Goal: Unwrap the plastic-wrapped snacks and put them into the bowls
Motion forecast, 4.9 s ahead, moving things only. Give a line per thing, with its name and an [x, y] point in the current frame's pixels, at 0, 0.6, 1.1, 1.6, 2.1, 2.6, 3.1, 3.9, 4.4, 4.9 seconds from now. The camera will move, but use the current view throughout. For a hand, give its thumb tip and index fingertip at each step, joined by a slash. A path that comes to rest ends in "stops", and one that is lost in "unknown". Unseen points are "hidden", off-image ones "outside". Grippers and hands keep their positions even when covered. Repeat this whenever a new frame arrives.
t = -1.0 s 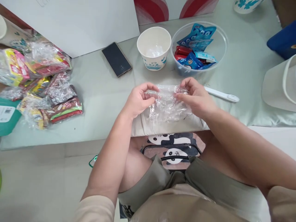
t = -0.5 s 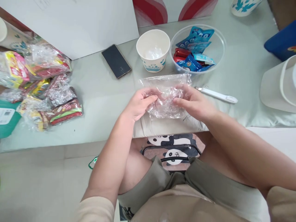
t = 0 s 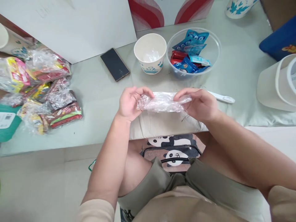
clear plastic wrap: [164, 102] [163, 105] [167, 98] [156, 45] [146, 54] [144, 49] stops
bunch of brown cocoa snack bars: [62, 99] [62, 99] [62, 99] [62, 99] [62, 99] [62, 99] [62, 99] [66, 103] [97, 100] [148, 96]
clear plastic wrap: [61, 96] [61, 96] [61, 96] [61, 96] [61, 96] [61, 96] [61, 96] [64, 102] [95, 99] [147, 93]
left hand: [148, 88]/[150, 96] [153, 100]/[155, 91] [166, 102]/[168, 94] [142, 86]/[143, 81] [140, 94]/[144, 95] [129, 96]/[134, 98] [128, 95]/[128, 100] [52, 96]/[55, 106] [81, 91]/[85, 99] [131, 91]/[132, 79]
right hand: [183, 91]/[176, 100] [166, 116]/[168, 117] [169, 102]/[169, 100] [159, 54]/[158, 38] [147, 58]/[149, 53] [111, 78]/[112, 64] [114, 75]/[112, 60] [73, 106]/[73, 100] unknown

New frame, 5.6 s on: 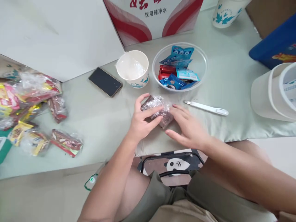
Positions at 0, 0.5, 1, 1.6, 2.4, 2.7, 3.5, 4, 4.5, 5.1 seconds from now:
bunch of brown cocoa snack bars: [157, 110] [151, 105] [156, 106] [154, 106] [166, 115] [161, 114] [155, 114] [155, 126] [155, 123] [156, 120]
clear plastic wrap: [158, 109] [152, 103] [156, 104] [155, 105] [161, 116] [158, 114] [155, 116] [157, 143] [155, 139] [156, 135]
white utility knife: [207, 108] [205, 104] [171, 113] [184, 125] [212, 106] stops
left hand: [162, 116]/[162, 107] [153, 110]/[152, 105] [158, 113]/[160, 112] [153, 112]/[153, 107] [146, 110]/[145, 114] [131, 107]/[130, 113] [128, 109]/[126, 111] [134, 149]/[135, 150] [141, 133]/[145, 114] [128, 110]/[131, 112]
right hand: [165, 130]/[163, 112] [202, 111]/[208, 113] [171, 117]/[173, 123] [183, 129]/[187, 134] [167, 123]/[163, 102] [186, 106]/[182, 102] [190, 105]/[188, 106] [191, 143]/[188, 147] [174, 127]/[169, 112] [183, 101]/[182, 101]

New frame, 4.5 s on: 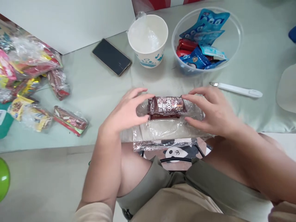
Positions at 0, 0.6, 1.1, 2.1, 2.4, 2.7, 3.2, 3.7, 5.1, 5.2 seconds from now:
bunch of brown cocoa snack bars: [166, 107] [166, 104] [161, 104] [161, 102] [161, 105] [161, 104] [162, 101] [158, 92] [206, 39] [208, 36]
clear plastic wrap: [166, 122] [168, 118] [163, 118] stops
left hand: [149, 117]/[155, 97] [136, 91]/[139, 94] [131, 82]/[130, 89] stops
right hand: [187, 112]/[182, 95] [201, 84]/[198, 85] [165, 115]/[158, 103] [167, 106]/[160, 94] [170, 114]/[158, 95] [172, 112]/[158, 94] [176, 107]/[158, 92] [170, 100]/[160, 95] [213, 54]/[212, 33] [220, 49]/[222, 29]

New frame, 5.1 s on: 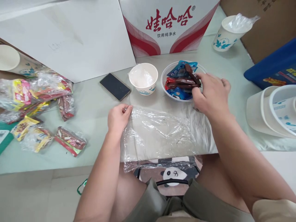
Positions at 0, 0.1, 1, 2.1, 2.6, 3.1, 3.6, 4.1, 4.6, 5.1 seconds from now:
clear plastic wrap: [158, 137] [158, 137] [162, 132] [167, 115] [164, 119] [168, 125] [169, 129] [156, 134] [161, 139] [161, 118]
left hand: [131, 107]/[130, 112] [130, 107]/[130, 112] [138, 117]/[131, 114] [137, 118]/[134, 105] [136, 107]/[138, 108] [136, 114]/[137, 106] [124, 109]/[128, 117] [135, 116]/[128, 108] [140, 123]/[135, 108] [163, 119]/[150, 102]
right hand: [193, 89]/[190, 76] [197, 87]/[196, 75] [202, 137]/[230, 108] [192, 119]/[192, 110] [188, 113]/[183, 110] [196, 116]/[192, 119] [198, 117]/[198, 119] [186, 136]/[187, 133] [167, 133]/[170, 133] [166, 120]/[174, 124]

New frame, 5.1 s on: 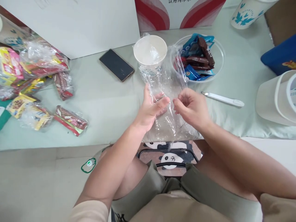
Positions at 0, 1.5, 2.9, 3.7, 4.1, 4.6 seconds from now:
clear plastic wrap: [166, 99] [171, 120] [171, 104] [168, 107] [168, 117] [172, 112]
left hand: [170, 97]/[154, 83] [158, 104]/[157, 105] [164, 113]/[161, 107] [152, 92]/[152, 98] [156, 113]/[164, 106] [171, 111]/[172, 105]
right hand: [172, 101]/[180, 106] [179, 108]/[178, 111] [180, 97]/[181, 100] [185, 106]/[178, 111] [168, 121]/[171, 116] [169, 118]/[170, 119]

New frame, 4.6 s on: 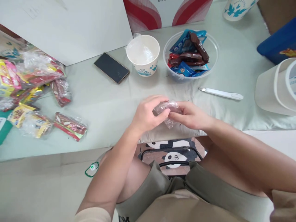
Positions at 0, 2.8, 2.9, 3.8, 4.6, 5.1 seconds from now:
clear plastic wrap: [168, 111] hidden hidden [145, 62] stops
white utility knife: [222, 93] hidden hidden [215, 101] [207, 116] [218, 105]
wrapped red and green snack pack: [70, 126] [44, 94] [68, 96] [166, 103] [163, 105] [157, 108]
left hand: [167, 110]/[169, 103] [137, 111]/[146, 112] [136, 104]/[142, 110] [170, 103]/[168, 91] [154, 96]/[154, 88] [151, 98]/[151, 101]
right hand: [166, 117]/[168, 118] [53, 106]/[70, 91] unknown

